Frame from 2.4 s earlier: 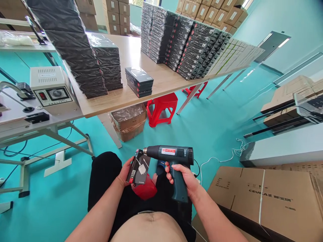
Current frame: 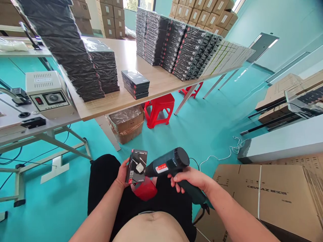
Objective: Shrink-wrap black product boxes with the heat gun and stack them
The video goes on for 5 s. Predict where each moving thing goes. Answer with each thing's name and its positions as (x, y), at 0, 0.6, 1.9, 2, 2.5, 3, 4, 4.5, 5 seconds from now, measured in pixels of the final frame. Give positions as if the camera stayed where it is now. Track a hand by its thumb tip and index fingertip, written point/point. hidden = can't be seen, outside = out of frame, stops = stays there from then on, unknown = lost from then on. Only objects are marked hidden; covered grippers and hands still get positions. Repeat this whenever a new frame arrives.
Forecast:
dark teal heat gun: (171, 163) (172, 167) (169, 160) (173, 162) (165, 168) (180, 164) (175, 173) (178, 162) (177, 157)
black product box in shrink film: (137, 167) (135, 163) (132, 160) (135, 161) (131, 160) (134, 161) (132, 163) (138, 169) (138, 171)
left hand: (132, 159)/(139, 161) (127, 157)/(135, 156) (127, 156)/(131, 158) (126, 156)/(131, 159) (127, 156)/(131, 158) (128, 159)/(132, 157) (129, 165)/(132, 162) (133, 167)/(134, 165) (133, 167)/(133, 165)
right hand: (174, 178)/(169, 176) (174, 187)/(168, 184) (166, 175)/(162, 174) (169, 175)/(165, 173) (165, 182)/(160, 179) (179, 176)/(173, 174) (175, 190)/(167, 186) (176, 175)/(170, 171) (175, 170)/(170, 168)

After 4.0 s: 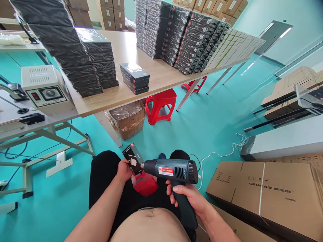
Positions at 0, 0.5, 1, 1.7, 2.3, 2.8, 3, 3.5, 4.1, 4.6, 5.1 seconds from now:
dark teal heat gun: (176, 171) (178, 160) (178, 155) (172, 159) (174, 175) (179, 170) (182, 162) (175, 155) (162, 157) (151, 178) (170, 160)
black product box in shrink film: (133, 159) (139, 166) (139, 167) (138, 165) (135, 161) (132, 161) (135, 163) (137, 165) (136, 166) (136, 163) (135, 162)
left hand: (130, 162)/(132, 158) (134, 163)/(135, 161) (134, 164)/(134, 161) (133, 162)/(133, 160) (130, 159)/(131, 158) (125, 153)/(139, 152) (130, 155)/(142, 155) (134, 156)/(143, 157) (133, 156)/(139, 158) (132, 156)/(138, 156) unknown
right hand: (175, 188)/(168, 183) (176, 172)/(170, 169) (175, 167)/(170, 165) (171, 175)/(166, 172) (174, 195)/(168, 190) (182, 186)/(174, 184) (180, 172)/(174, 170) (174, 164)/(168, 163) (162, 175)/(157, 172) (160, 194)/(158, 194) (172, 174)/(168, 172)

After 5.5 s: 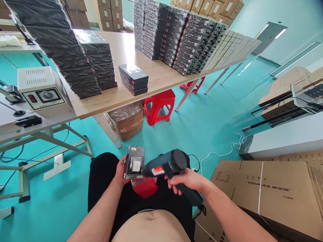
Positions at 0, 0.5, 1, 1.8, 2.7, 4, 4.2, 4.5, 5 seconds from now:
dark teal heat gun: (168, 166) (164, 166) (170, 163) (177, 160) (176, 167) (182, 161) (181, 160) (178, 158) (179, 177)
black product box in shrink film: (134, 163) (128, 158) (133, 158) (133, 158) (131, 158) (139, 168) (139, 168) (139, 169) (134, 161)
left hand: (129, 156)/(137, 155) (127, 153)/(134, 155) (127, 153)/(132, 156) (126, 154)/(130, 155) (128, 163)/(129, 158) (135, 165)/(137, 163) (136, 165)/(137, 165) (136, 165)/(137, 164) (129, 162)/(130, 160)
right hand: (171, 181)/(165, 179) (167, 181)/(161, 178) (164, 180)/(160, 178) (174, 172)/(169, 170) (175, 182)/(169, 179) (180, 173)/(173, 171) (180, 172)/(173, 169) (177, 172)/(170, 169) (180, 196)/(173, 192)

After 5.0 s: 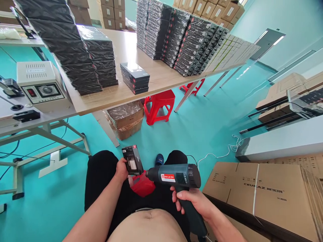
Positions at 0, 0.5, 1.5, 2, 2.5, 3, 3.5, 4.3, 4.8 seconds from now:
dark teal heat gun: (178, 176) (177, 170) (180, 164) (168, 182) (184, 167) (189, 163) (185, 163) (177, 164) (169, 166)
black product box in shrink film: (133, 160) (133, 159) (140, 161) (130, 165) (132, 159) (142, 160) (142, 159) (142, 161) (139, 163)
left hand: (128, 160)/(129, 158) (130, 162)/(131, 159) (136, 165)/(137, 158) (129, 157)/(136, 156) (125, 153)/(136, 152) (141, 164)/(140, 158) (138, 163)/(140, 157) (137, 164)/(141, 157) (135, 167)/(141, 159)
right hand: (178, 195)/(171, 191) (176, 186)/(171, 182) (179, 177)/(174, 174) (175, 203)/(167, 198) (185, 182)/(178, 179) (189, 175)/(182, 172) (184, 174)/(178, 172) (176, 175)/(172, 172) (165, 181)/(161, 178)

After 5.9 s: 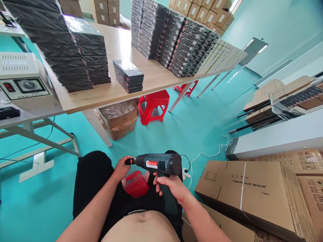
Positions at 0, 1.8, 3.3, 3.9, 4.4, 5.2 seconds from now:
dark teal heat gun: (161, 164) (171, 162) (165, 183) (150, 156) (162, 152) (164, 163)
black product box in shrink film: (130, 161) (132, 166) (125, 165) (124, 169) (124, 165) (125, 160)
left hand: (129, 167)/(134, 158) (127, 166)/(129, 160) (120, 157)/(125, 155) (121, 155)/(129, 155) unknown
right hand: (162, 178)/(158, 175) (169, 174)/(164, 171) (172, 204)/(164, 200) (154, 173)/(150, 172) (160, 166)/(157, 164) (159, 180)/(154, 177)

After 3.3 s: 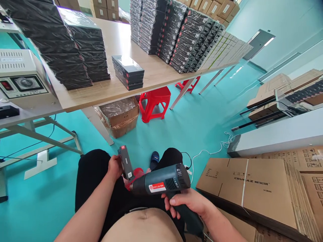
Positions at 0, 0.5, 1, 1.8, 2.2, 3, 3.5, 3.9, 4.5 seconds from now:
dark teal heat gun: (166, 181) (151, 154) (162, 149) (165, 161) (171, 159) (171, 161) (166, 158) (172, 176) (150, 155)
black product box in shrink film: (126, 163) (124, 166) (125, 163) (125, 158) (127, 158) (126, 155) (126, 156) (124, 157) (124, 163)
right hand: (173, 201)/(165, 198) (155, 171)/(150, 170) (161, 163)/(157, 162) (160, 178)/(155, 175) (166, 173)/(162, 170) (168, 176)/(163, 173) (164, 172)/(159, 168) (181, 196)/(170, 192) (155, 171)/(149, 170)

